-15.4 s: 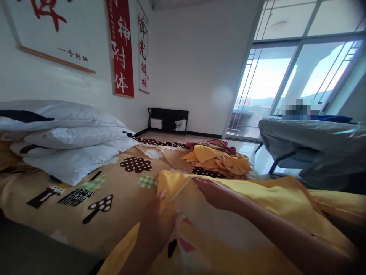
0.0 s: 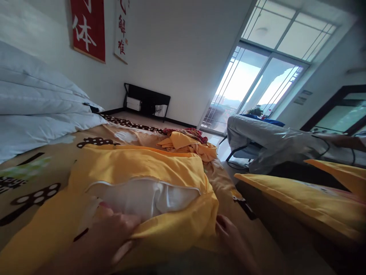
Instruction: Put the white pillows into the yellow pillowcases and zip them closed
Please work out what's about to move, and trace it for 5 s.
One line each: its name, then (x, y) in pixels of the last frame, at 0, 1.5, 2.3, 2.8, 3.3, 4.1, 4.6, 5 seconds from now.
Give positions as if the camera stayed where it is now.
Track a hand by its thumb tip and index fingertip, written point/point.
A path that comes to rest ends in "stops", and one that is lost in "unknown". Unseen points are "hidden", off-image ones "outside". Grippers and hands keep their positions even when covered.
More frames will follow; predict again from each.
yellow pillowcase with cartoon print: (143, 210) (137, 218) (131, 216) (141, 208) (143, 210) (143, 207) (142, 210) (141, 211)
white pillow: (146, 199) (144, 193) (146, 188) (143, 189) (145, 187) hidden hidden hidden
left hand: (135, 240)/(133, 240) (118, 216)/(123, 215) (88, 187)/(87, 183) (91, 191)/(88, 193) (84, 175)/(64, 184) (85, 192)/(83, 194) (68, 192)/(67, 190) (61, 187)/(61, 188)
right hand: (212, 219)/(209, 218) (231, 232)/(227, 231) (237, 234)/(237, 233) (195, 194)/(191, 195) (203, 198)/(203, 203) (200, 197)/(199, 201) (151, 208)/(150, 187) (170, 215)/(168, 198)

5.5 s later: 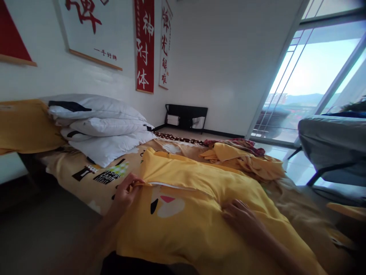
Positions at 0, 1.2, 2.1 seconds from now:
yellow pillowcase with cartoon print: (197, 210) (205, 206) (203, 217)
white pillow: hidden (208, 200) (204, 210)
left hand: (141, 184)/(143, 185) (146, 192)/(144, 195) (150, 205)/(150, 208)
right hand: (223, 214)/(221, 210) (206, 226)/(187, 202) (164, 212)/(162, 218)

